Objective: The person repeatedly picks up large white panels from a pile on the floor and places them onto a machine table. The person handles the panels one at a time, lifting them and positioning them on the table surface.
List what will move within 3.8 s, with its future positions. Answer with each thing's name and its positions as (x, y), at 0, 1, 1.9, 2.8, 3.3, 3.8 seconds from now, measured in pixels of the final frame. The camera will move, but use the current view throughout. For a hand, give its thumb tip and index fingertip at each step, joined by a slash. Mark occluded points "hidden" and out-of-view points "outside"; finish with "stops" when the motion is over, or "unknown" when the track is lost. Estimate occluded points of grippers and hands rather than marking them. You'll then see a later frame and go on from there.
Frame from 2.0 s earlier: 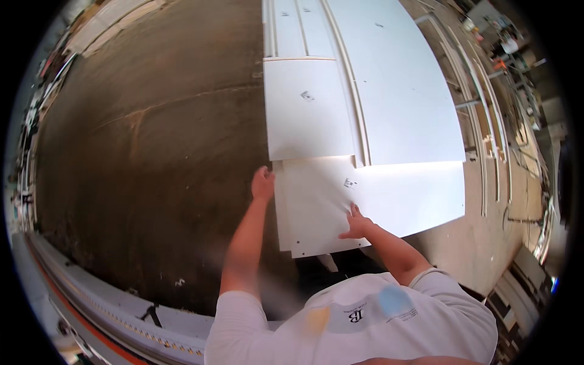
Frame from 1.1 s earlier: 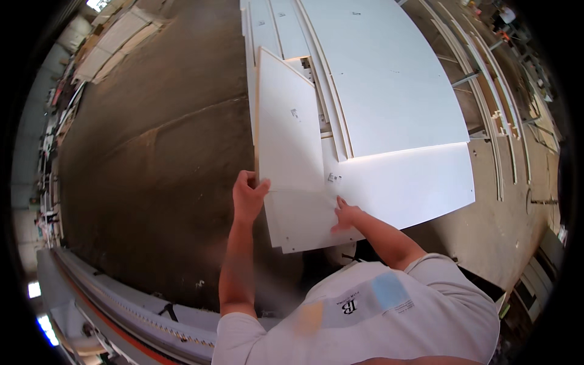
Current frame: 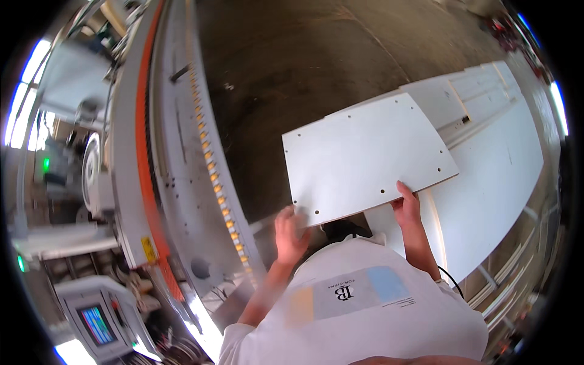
small white drilled panel: (365, 157) (223, 310) (212, 284) (185, 224) stops
air blow gun with long nozzle: hidden (169, 341) (169, 341) (168, 340) (172, 337) (329, 271)
left hand: (307, 228)/(297, 214) (262, 339)/(265, 334) (244, 310)/(251, 305) (172, 334)/(175, 337) (164, 325)/(161, 316) (319, 265)/(308, 256)
right hand: (399, 183)/(398, 176) (248, 291)/(255, 289) (225, 254)/(228, 249) (391, 228)/(392, 225) (373, 268)/(373, 261) (406, 306)/(403, 306)

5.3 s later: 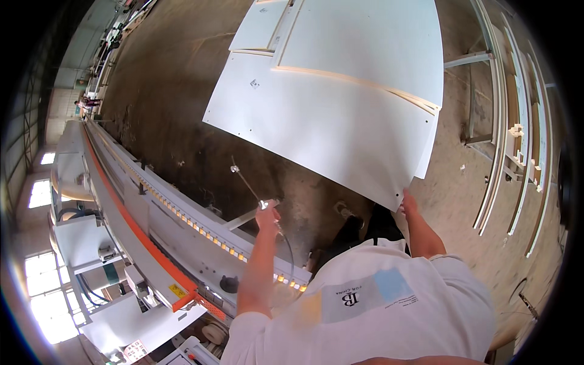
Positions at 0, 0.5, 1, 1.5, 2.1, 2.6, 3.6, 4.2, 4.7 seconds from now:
long wide white panel: (324, 130) (334, 133) (345, 153) (339, 150) (342, 151) (340, 150) (297, 193) (292, 219) (282, 232)
air blow gun with long nozzle: (258, 198) (330, 252) (273, 226) (305, 233) (286, 178) (281, 177) (301, 256) (311, 287) (303, 311)
left hand: (276, 202)/(276, 204) (330, 255)/(324, 252) (276, 216)/(277, 223) (308, 207)/(309, 215) (297, 181)/(300, 182) (295, 180)/(296, 183) (319, 245)/(323, 244) (328, 269)/(331, 265) (320, 286)/(315, 284)
right hand: (402, 189)/(398, 197) (405, 198)/(398, 204) (445, 220)/(437, 229) (460, 213)/(453, 225) (442, 225)/(434, 234) (446, 229)/(441, 240) (431, 105)/(424, 113) (370, 84)/(369, 93) (341, 102)/(347, 111)

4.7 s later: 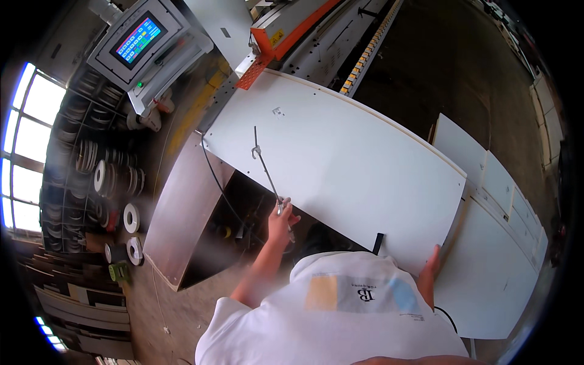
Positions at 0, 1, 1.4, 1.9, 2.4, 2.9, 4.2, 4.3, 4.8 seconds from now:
long wide white panel: (338, 166) (414, 23) stops
air blow gun with long nozzle: (276, 193) (310, 225) (323, 227) (345, 215) (310, 229) (179, 126) hidden hidden hidden
left hand: (290, 206)/(289, 199) (309, 235)/(305, 225) (322, 231)/(320, 223) (345, 223)/(343, 210) (307, 236)/(305, 224) (187, 131)/(185, 127) (350, 141)/(350, 143) (364, 153)/(363, 155) (412, 170)/(409, 171)
right hand: (438, 244)/(427, 245) (434, 231)/(431, 232) (383, 284)/(378, 284) (393, 289)/(387, 288) (416, 256)/(409, 255) (370, 247)/(371, 249) (379, 247)/(374, 249) (385, 245)/(381, 248) (358, 274)/(353, 275)

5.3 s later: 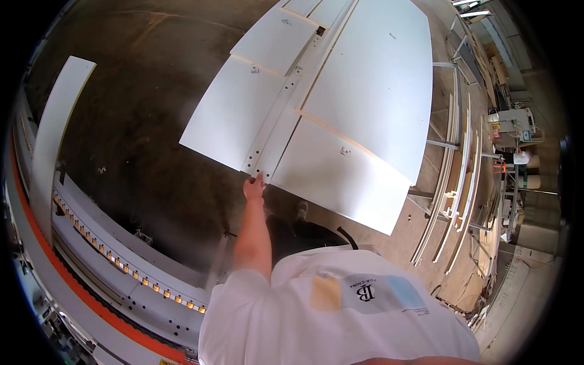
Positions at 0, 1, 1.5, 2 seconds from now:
narrow white board strip: (282, 130) (279, 141) (258, 186) (258, 187)
left hand: (261, 173)/(259, 178) (258, 205)/(237, 191) (241, 245)/(221, 235) (264, 204)/(245, 191)
right hand: (366, 259)/(365, 262) (357, 248)/(356, 250) (359, 245)/(358, 248) (358, 239)/(357, 242)

